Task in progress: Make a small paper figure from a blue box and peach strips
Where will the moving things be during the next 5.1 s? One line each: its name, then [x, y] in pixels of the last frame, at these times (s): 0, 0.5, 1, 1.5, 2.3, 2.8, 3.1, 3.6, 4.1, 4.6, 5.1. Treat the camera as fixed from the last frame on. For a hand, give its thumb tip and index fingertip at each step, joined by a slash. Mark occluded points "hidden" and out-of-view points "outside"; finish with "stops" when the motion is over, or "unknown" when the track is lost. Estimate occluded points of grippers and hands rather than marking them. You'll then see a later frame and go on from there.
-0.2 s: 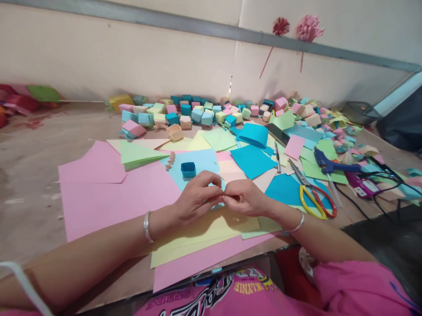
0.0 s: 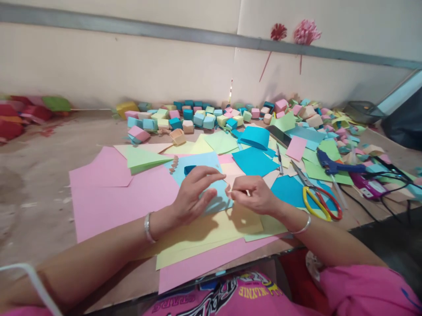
folded peach paper strip: [229, 190] [222, 192] [233, 177] [225, 187] [226, 191] [224, 191] [224, 190] [222, 190] [227, 192] [226, 202] [227, 188]
right hand: [232, 191]/[238, 202] [229, 202]/[231, 207] [238, 178]/[234, 183] [229, 190]/[226, 194] [229, 189]/[232, 196] [230, 194]/[223, 194] [229, 194]/[222, 194] [227, 195]/[219, 194] [229, 199]/[228, 196] [228, 202]/[231, 207] [229, 184]/[233, 193]

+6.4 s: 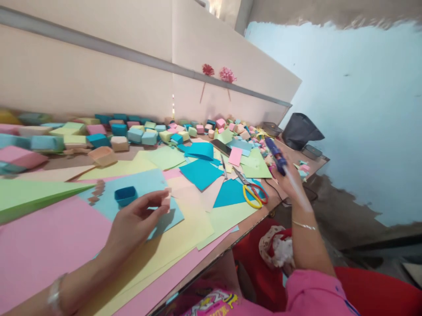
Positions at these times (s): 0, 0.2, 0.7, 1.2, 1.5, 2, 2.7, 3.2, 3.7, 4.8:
small blue paper box: [126, 197] [126, 197] [126, 197] [126, 197] [126, 197] [126, 197] [126, 197] [126, 197] [126, 197] [142, 202]
folded peach paper strip: [166, 198] [170, 201] [172, 203] [174, 203] [175, 204] [173, 203] [175, 203] [176, 201] [132, 171] [117, 202]
dark blue hot glue gun: [277, 156] [240, 203] [205, 219] [204, 220] [204, 221] [205, 222] [205, 220] [225, 203] [262, 170] [261, 174]
left hand: [172, 203]/[170, 194] [172, 206]/[169, 192] [170, 210]/[167, 189] [169, 213]/[171, 192] [169, 213]/[171, 193] [170, 211]/[172, 194] [171, 214]/[174, 195] [173, 209]/[172, 194] [139, 180]/[135, 182] [118, 210]/[123, 213]
right hand: [276, 170]/[275, 158] [243, 212]/[239, 202] [213, 229]/[212, 227] [211, 229]/[212, 229] [211, 230]/[213, 231] [213, 229]/[214, 231] [212, 229]/[213, 231] [228, 212]/[228, 210] [267, 168]/[262, 160] [153, 211]/[143, 213]

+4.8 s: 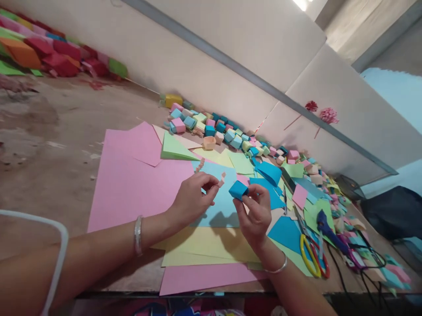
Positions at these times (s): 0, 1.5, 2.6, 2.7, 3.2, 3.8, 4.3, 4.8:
small blue paper box: [239, 190] [235, 200] [231, 198] [231, 198] [233, 195] [234, 193] [237, 189] [238, 196]
folded peach paper strip: [222, 180] [218, 191] [218, 186] [218, 186] [219, 185] [226, 182] [233, 187] [235, 190]
left hand: [221, 186]/[220, 190] [218, 198]/[228, 196] [215, 201]/[224, 203] [215, 201]/[225, 203] [218, 205]/[226, 195] [220, 212]/[236, 189] [219, 201]/[219, 191] [215, 197]/[224, 194]
right hand: [237, 201]/[234, 199] [230, 207]/[227, 203] [228, 207]/[222, 202] [228, 207]/[222, 204] [229, 204]/[225, 199] [227, 204]/[224, 194] [229, 199]/[224, 196] [229, 205]/[223, 193]

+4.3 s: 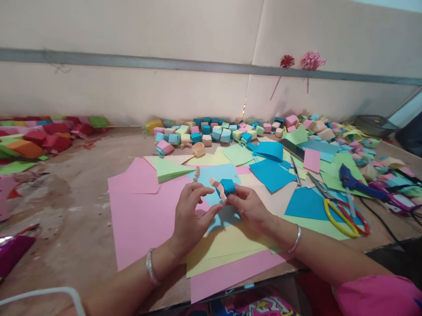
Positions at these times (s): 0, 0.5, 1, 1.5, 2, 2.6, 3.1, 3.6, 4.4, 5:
small blue paper box: [228, 187] [228, 194] [229, 196] [211, 184] [204, 180] [210, 202] [226, 196] stops
folded peach paper strip: [218, 189] [218, 192] [218, 192] [197, 183] [214, 184] [214, 212] [234, 200] stops
folded peach paper strip: [196, 174] [196, 174] [196, 174] [196, 174] [196, 174] [196, 174] [196, 174] [198, 172] [234, 169] [230, 162]
left hand: [219, 203]/[213, 194] [214, 201]/[218, 196] [217, 203]/[214, 194] [203, 185]/[202, 178] [200, 183]/[206, 175] [201, 193]/[203, 195] [192, 191]/[192, 188] [187, 187]/[191, 194] [243, 175]/[235, 179] [241, 166]/[230, 172]
right hand: [226, 198]/[222, 196] [226, 204]/[219, 195] [225, 205]/[220, 204] [303, 256]/[317, 246] [340, 223]/[347, 214] [216, 190]/[202, 185] [225, 183]/[212, 180] [201, 171]/[200, 174] [272, 187]/[265, 182] [365, 189]/[360, 178]

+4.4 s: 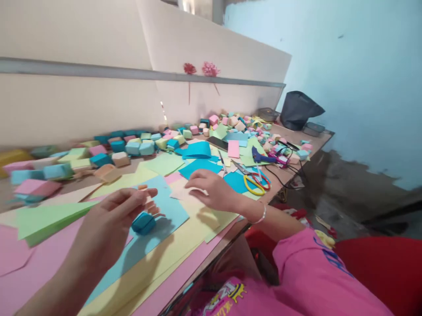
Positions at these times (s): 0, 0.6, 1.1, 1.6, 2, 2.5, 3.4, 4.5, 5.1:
small blue paper box: [143, 223] [143, 223] [143, 223] [143, 223] [143, 223] [143, 223] [143, 223] [148, 231] [151, 231]
folded peach paper strip: [153, 210] [153, 210] [153, 210] [153, 210] [153, 210] [153, 210] [153, 210] [160, 222] hidden
folded peach paper strip: [142, 189] [133, 183] [157, 198] [168, 204] [169, 206] [171, 207] [113, 216] hidden hidden
dark blue hot glue gun: [261, 156] [260, 160] [225, 200] [218, 211] [216, 214] [214, 217] hidden [252, 172] [252, 172]
left hand: [149, 193]/[146, 199] [141, 185]/[136, 194] [160, 198]/[160, 202] [167, 205]/[170, 209] [168, 205]/[170, 211] [169, 207]/[172, 212] [114, 216]/[116, 218] [138, 231]/[140, 239] [141, 236]/[149, 239]
right hand: [193, 189]/[188, 188] [267, 162]/[263, 156] [220, 207]/[221, 199] [208, 220]/[218, 222] [207, 222]/[218, 224] [207, 222]/[218, 226] unknown

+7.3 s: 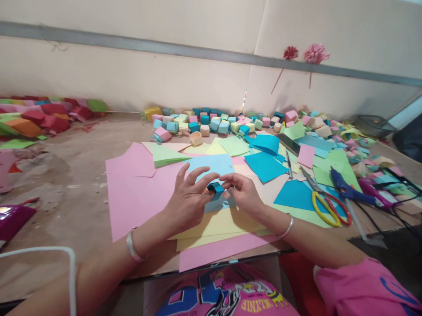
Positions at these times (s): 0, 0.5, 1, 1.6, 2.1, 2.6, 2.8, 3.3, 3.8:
small blue paper box: [215, 189] [213, 187] [219, 190] [219, 190] [215, 196] [213, 199] [212, 198] [210, 190] [218, 188]
left hand: [204, 197]/[212, 200] [205, 194]/[216, 193] [200, 189]/[217, 181] [209, 195]/[215, 194] [212, 193]/[217, 195] [212, 192]/[215, 195] [212, 192]/[214, 193] [199, 190]/[199, 202] [214, 193]/[215, 189]
right hand: [228, 190]/[221, 181] [226, 193]/[217, 179] [223, 192]/[215, 180] [223, 192]/[214, 181] [221, 196]/[212, 188] [221, 189]/[215, 186] [220, 191]/[216, 190] [221, 186]/[222, 192] [228, 183]/[227, 185]

